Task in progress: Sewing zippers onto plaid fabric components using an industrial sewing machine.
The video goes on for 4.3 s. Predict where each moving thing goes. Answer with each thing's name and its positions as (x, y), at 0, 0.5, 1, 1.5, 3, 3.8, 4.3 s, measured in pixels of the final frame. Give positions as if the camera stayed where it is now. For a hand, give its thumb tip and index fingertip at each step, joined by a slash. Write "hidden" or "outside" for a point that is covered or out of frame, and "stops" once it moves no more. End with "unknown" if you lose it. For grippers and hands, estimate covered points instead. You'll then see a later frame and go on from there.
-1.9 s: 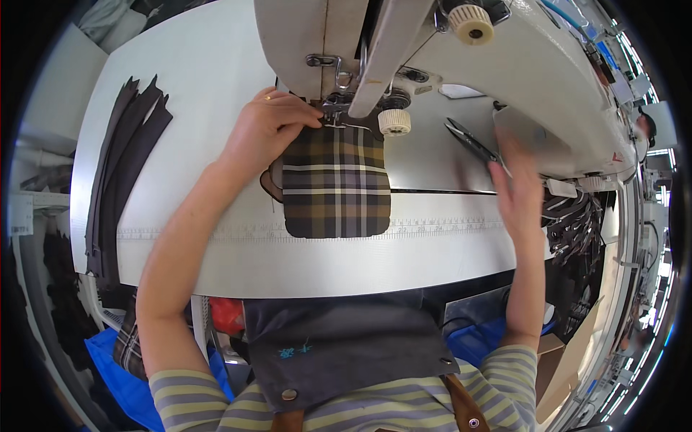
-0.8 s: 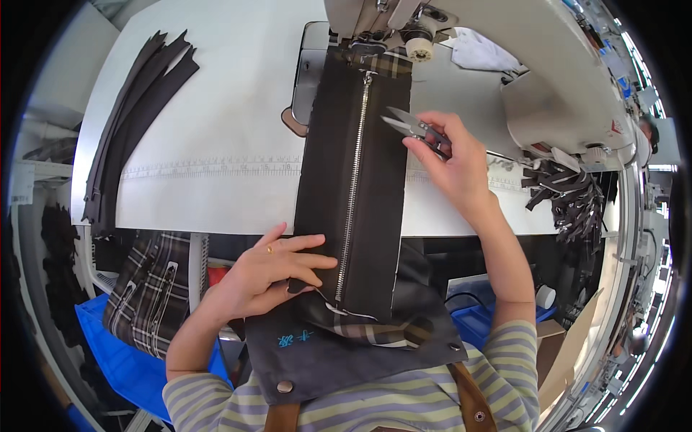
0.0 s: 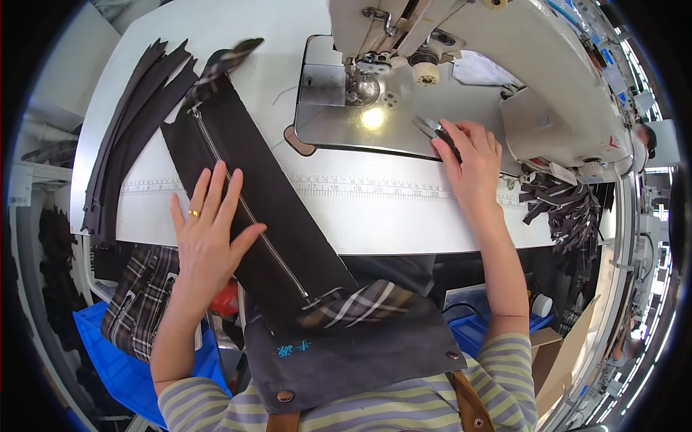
metal thread snips: (438, 135) (450, 132) (460, 130) (478, 163) stops
lined plaid panel with sewn-in zipper: (249, 211) (266, 170) (269, 177) (241, 181) (263, 205) (205, 278) (201, 279)
left hand: (256, 228)/(236, 173) (255, 166)/(251, 125) (279, 279)/(283, 267) (221, 279)/(215, 276) (207, 262)/(227, 245) (113, 217)/(113, 223) (120, 218)/(120, 231)
right hand: (439, 141)/(446, 122) (360, 112)/(337, 86) (476, 144)/(476, 130) (336, 131)/(319, 130) (365, 297)/(357, 269) (351, 320)/(340, 321) (334, 317)/(319, 318)

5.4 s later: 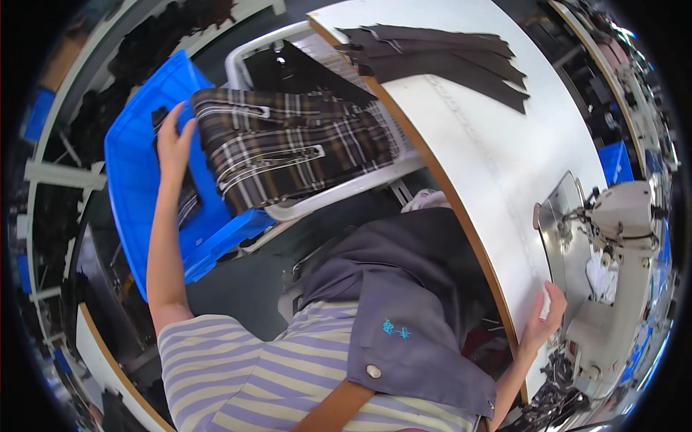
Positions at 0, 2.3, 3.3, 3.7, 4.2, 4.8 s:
plaid panel with open zipper slot: (294, 160) (510, 193) (497, 225) (507, 245) (513, 247) (519, 248)
left hand: (192, 122)/(181, 105) (591, 114)/(593, 100) (545, 192)/(550, 181) (537, 225)/(548, 215) (531, 236)/(549, 222) (532, 237)/(549, 222)
right hand: (544, 293)/(549, 283) (511, 274)/(505, 288) (544, 243)/(549, 225) (550, 245)/(553, 239) (562, 257)/(561, 259) (564, 259)/(563, 261)

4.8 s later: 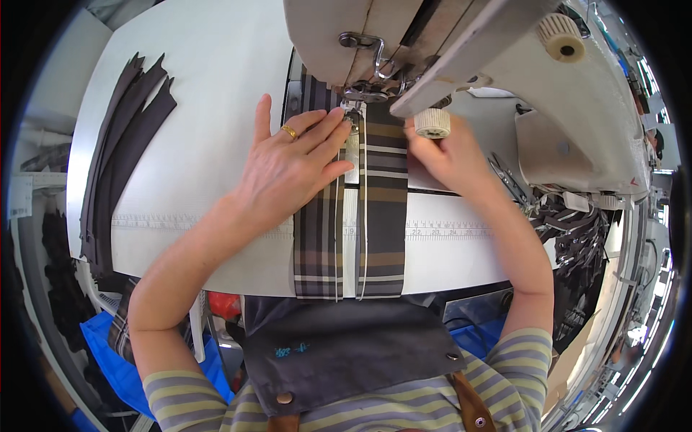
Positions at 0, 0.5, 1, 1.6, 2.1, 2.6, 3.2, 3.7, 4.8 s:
plaid panel with open zipper slot: (351, 184) (337, 196) (319, 187) (317, 177) (350, 181) stops
dark zipper with metal teeth: hidden hidden hidden (561, 210) (442, 265) (400, 264) (357, 265) (365, 208) (354, 204)
left hand: (342, 167)/(343, 125) (315, 153)/(326, 121) (296, 138)/(309, 111) (297, 134)/(310, 110) (403, 319)/(399, 323) (357, 339)/(375, 317) (358, 332)/(379, 314) (326, 152)/(332, 140) (324, 143)/(329, 134)
right hand: (418, 131)/(423, 129) (447, 149)/(454, 126) (583, 218)/(581, 210) (562, 222)/(568, 218) (411, 314)/(425, 301) (402, 223)/(408, 211) (379, 204)/(362, 193) (388, 149)/(379, 140) (371, 153)/(358, 141)

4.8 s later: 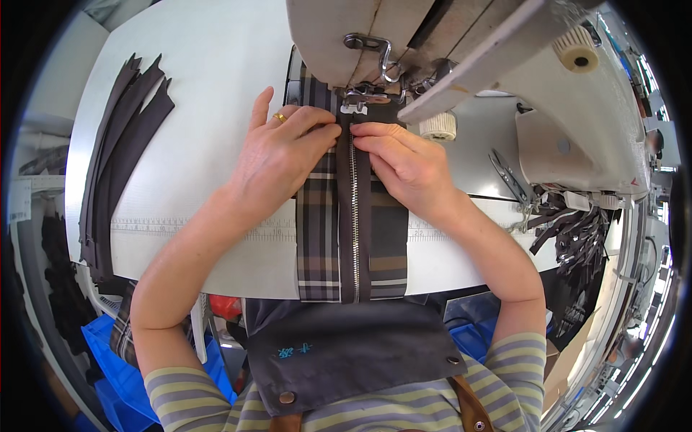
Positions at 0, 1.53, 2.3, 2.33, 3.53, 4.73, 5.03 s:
plaid panel with open zipper slot: (348, 186) (345, 189) (351, 183) (350, 185) (344, 187) (368, 195) (367, 195)
dark zipper with metal teeth: (355, 205) (364, 204) (368, 201) (367, 199) (353, 204) stops
black lining strip: hidden hidden (127, 164) (127, 164) (243, 269) (310, 210) (308, 210)
left hand: (324, 144)/(329, 134) (323, 138)/(338, 120) (133, 132)/(132, 129) (134, 129)/(135, 128) (220, 283)/(254, 262) (311, 153)/(340, 130) (308, 146)/(338, 124)
right hand: (371, 153)/(358, 142) (370, 155)/(365, 130) (374, 150)/(370, 128) (373, 150)/(369, 128) (362, 154)/(363, 132) stops

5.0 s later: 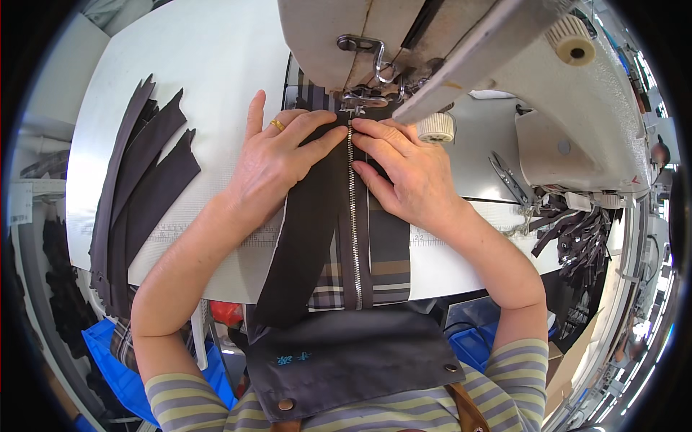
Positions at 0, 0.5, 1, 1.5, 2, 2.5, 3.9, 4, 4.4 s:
left hand: (308, 152)/(338, 129) (312, 154)/(342, 129) (303, 169)/(344, 133) (311, 167)/(345, 135) (301, 156)/(347, 127) (313, 160)/(346, 124) (326, 167)/(346, 126) (326, 167)/(345, 127) (303, 157)/(342, 128)
right hand: (364, 165)/(360, 141) (359, 167)/(361, 143) (360, 166)/(361, 132) (360, 167)/(362, 127) (367, 153)/(362, 117) (660, 159)/(664, 160) (582, 190)/(592, 166) (409, 187)/(406, 153) (354, 160)/(363, 137)

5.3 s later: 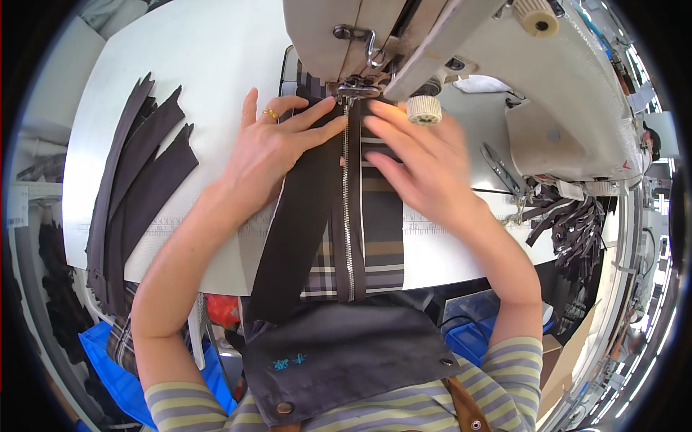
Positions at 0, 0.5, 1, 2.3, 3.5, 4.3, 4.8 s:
plaid panel with open zipper slot: (365, 181) (364, 180) (366, 182) (367, 185) (369, 177) (379, 194) (379, 195)
dark zipper with metal teeth: (346, 194) (343, 195) (345, 196) (348, 198) (347, 199) (362, 216) (361, 216)
black lining strip: (303, 207) (297, 205) (301, 206) (306, 209) (308, 200) (315, 224) (318, 220)
left hand: (293, 150)/(339, 117) (294, 148)/(339, 118) (296, 150)/(339, 118) (295, 150)/(338, 121) (291, 234)/(323, 206) (302, 286)/(321, 272) (324, 291)/(332, 270)
right hand: (379, 160)/(375, 123) (643, 173)/(638, 166) (370, 134)/(367, 116) (373, 143)/(359, 124) (368, 277)/(353, 248) (350, 303)/(344, 284) (351, 302)/(343, 285)

